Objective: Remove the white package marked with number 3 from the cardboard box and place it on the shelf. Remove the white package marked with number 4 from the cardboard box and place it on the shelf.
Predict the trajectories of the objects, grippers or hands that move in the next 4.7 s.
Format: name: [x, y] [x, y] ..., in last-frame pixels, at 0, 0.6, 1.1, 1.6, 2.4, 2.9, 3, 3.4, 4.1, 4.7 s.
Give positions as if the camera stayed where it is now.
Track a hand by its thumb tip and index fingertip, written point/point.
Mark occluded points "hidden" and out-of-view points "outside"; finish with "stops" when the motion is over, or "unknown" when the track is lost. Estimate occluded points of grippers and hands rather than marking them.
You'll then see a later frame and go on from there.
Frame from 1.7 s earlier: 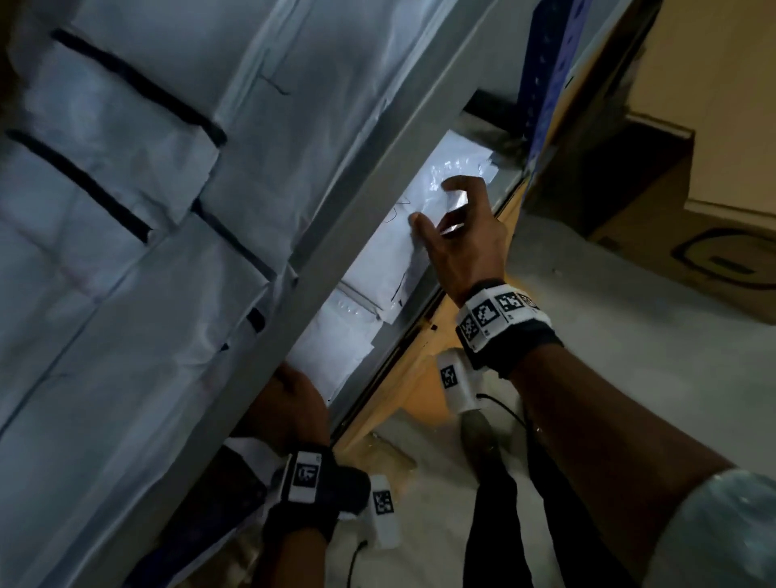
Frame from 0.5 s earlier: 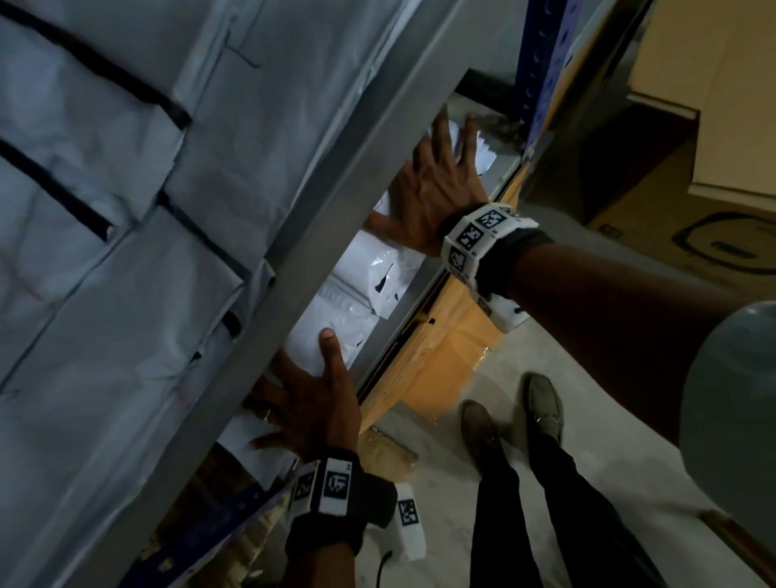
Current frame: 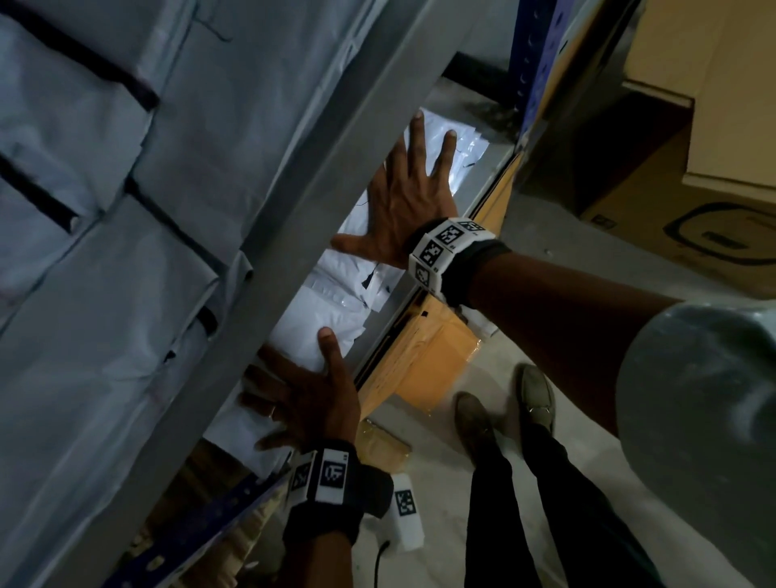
left hand: [328, 333]/[259, 346] [320, 323]/[261, 336] [319, 327]/[252, 335] [324, 325]/[263, 332] [314, 324]/[250, 333] [305, 331]/[247, 334] [327, 341]/[295, 331] [601, 433]/[581, 408] unknown
right hand: [319, 233]/[372, 128] [332, 206]/[385, 109] [326, 194]/[384, 104] [329, 207]/[384, 123] [339, 202]/[377, 120] [391, 249]/[407, 206] [414, 273]/[422, 247] outside unknown

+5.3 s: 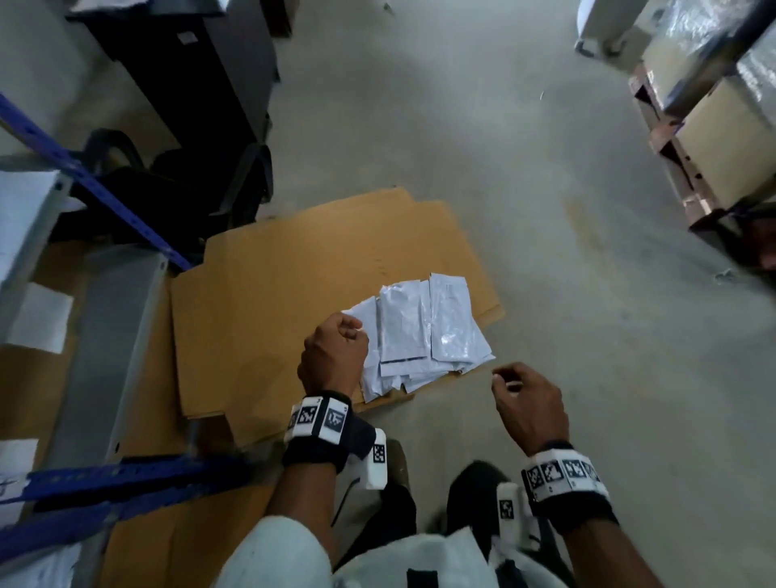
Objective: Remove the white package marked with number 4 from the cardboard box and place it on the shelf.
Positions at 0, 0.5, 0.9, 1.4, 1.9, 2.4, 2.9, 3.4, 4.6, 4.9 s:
white package marked 4 with black stripe: [403, 323] [403, 323] [403, 323] [393, 309] [381, 311] [375, 302] [372, 302] [344, 259] [111, 353] [85, 349]
white package marked 4 with red dashes: [451, 318] [451, 318] [451, 318] [449, 310] [452, 306] [454, 306] [447, 297] [447, 263] [231, 297] [168, 299]
left hand: [356, 332]/[359, 328] [394, 297]/[396, 294] [392, 322]/[380, 322] [379, 313]/[374, 318] [412, 329]/[362, 317] [404, 311]/[356, 307] [394, 310]/[366, 299] [380, 272]/[334, 256] [106, 370]/[87, 359] [74, 373]/[65, 356]
right hand: [496, 378]/[494, 379] [477, 315]/[476, 313] [466, 320]/[470, 317] [465, 321]/[470, 318] [438, 336]/[471, 308] [448, 338]/[469, 306] [442, 330]/[464, 300] [434, 303]/[465, 263] [227, 341]/[241, 287] [157, 333]/[177, 287]

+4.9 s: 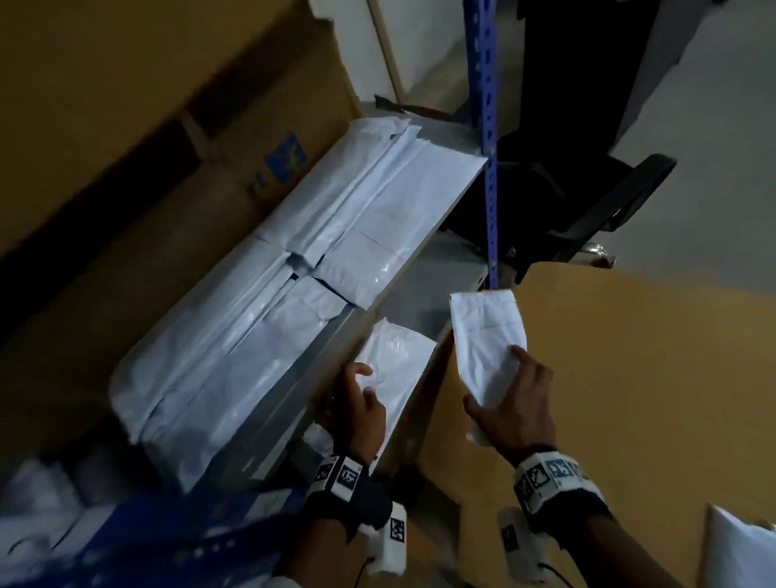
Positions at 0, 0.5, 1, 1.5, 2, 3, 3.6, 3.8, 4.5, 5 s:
white package marked 4 with black stripe: [390, 373] [364, 379] [360, 383] [353, 385] stops
white package marked 4 with red dashes: [489, 352] [439, 300] [418, 298] stops
left hand: [370, 395]/[372, 373] [355, 405]/[354, 366] [367, 414]/[361, 373] [367, 398]/[353, 374] [366, 397]/[349, 374] [369, 398]/[357, 372] [372, 390]/[361, 372] [386, 386]/[383, 385] [744, 564]/[744, 564] outside
right hand: [465, 399]/[512, 349] [413, 329]/[450, 303] [400, 322]/[422, 291] [392, 320]/[421, 288] [390, 321]/[419, 289] [405, 335]/[417, 304] [417, 340]/[425, 319] [443, 352]/[443, 342] outside outside

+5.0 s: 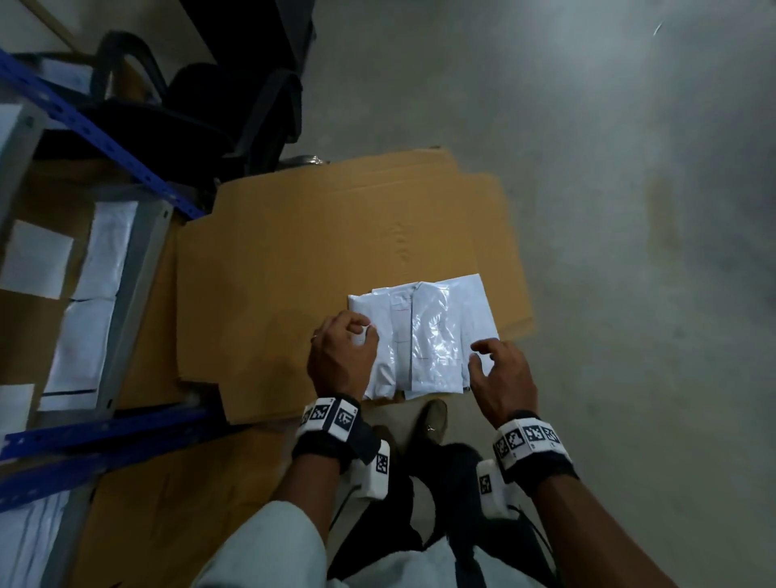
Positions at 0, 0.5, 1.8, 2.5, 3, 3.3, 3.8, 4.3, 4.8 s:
glossy white package marked 4: [373, 333] [373, 333] [379, 319] [351, 309] [263, 345] [185, 381] [138, 352] [90, 315] [91, 342]
wide glossy white package marked 4: [435, 337] [435, 337] [450, 305] [443, 287] [368, 302] [308, 328] [245, 297] [219, 292] [105, 250]
left hand: [371, 330]/[368, 328] [399, 355]/[376, 339] [400, 334]/[354, 318] [381, 332]/[322, 317] [296, 373]/[223, 365] [223, 410]/[139, 408] [169, 381]/[86, 374] [108, 336]/[40, 324] [102, 371]/[44, 343]
right hand: [474, 354]/[471, 348] [474, 349]/[472, 338] [433, 342]/[475, 306] [420, 324]/[458, 286] [341, 349]/[388, 299] [285, 385]/[335, 327] [235, 324]/[270, 287] [227, 299]/[239, 277] [125, 267]/[126, 247]

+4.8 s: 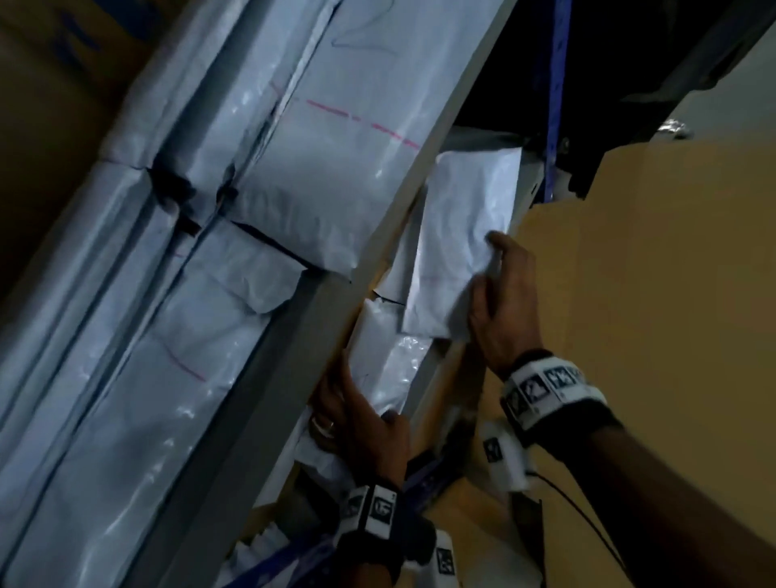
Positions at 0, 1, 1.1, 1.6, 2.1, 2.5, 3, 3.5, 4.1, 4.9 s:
glossy white package marked 4: [382, 364] [366, 379] stops
wide glossy white package marked 4: [458, 240] [437, 232] stops
left hand: [392, 421]/[341, 358] [395, 377]/[367, 348] [398, 375]/[371, 346] [400, 373]/[375, 344] [396, 355]/[383, 332] [475, 381]/[475, 378] unknown
right hand: [485, 280]/[495, 242] [404, 260]/[435, 206] [403, 261]/[432, 207] [399, 265]/[430, 209] [449, 262]/[453, 255] [653, 445]/[640, 428] unknown

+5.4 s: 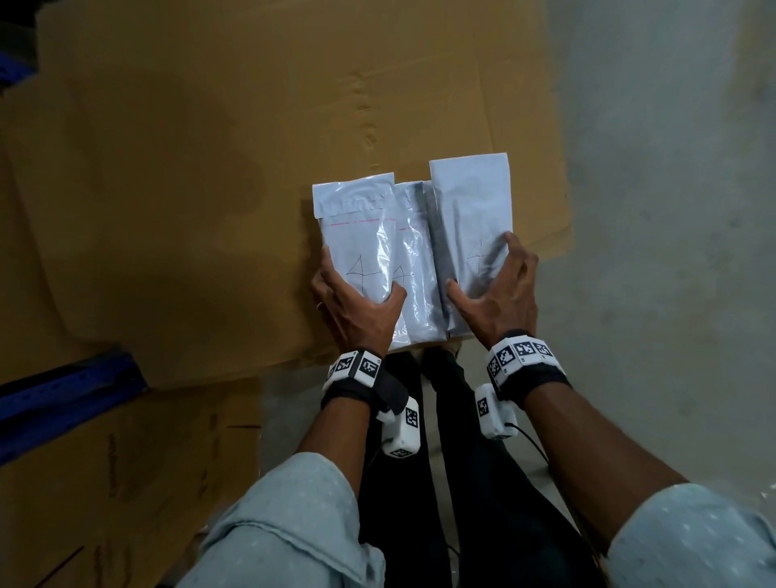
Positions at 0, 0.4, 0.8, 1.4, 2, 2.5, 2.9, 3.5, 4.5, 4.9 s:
white package marked 4 with red line: [359, 249] [345, 236] [222, 222] outside outside outside outside outside outside outside
matte white package marked 4: [473, 230] [486, 224] [525, 153] [137, 255] outside outside [35, 262] outside outside outside
left hand: [399, 285]/[330, 249] [398, 284]/[300, 242] [354, 312]/[98, 242] outside outside outside outside outside outside outside
right hand: [449, 281]/[505, 238] [462, 292]/[531, 233] [475, 285]/[637, 161] [167, 453]/[316, 271] outside outside [52, 349]/[63, 262] outside outside outside

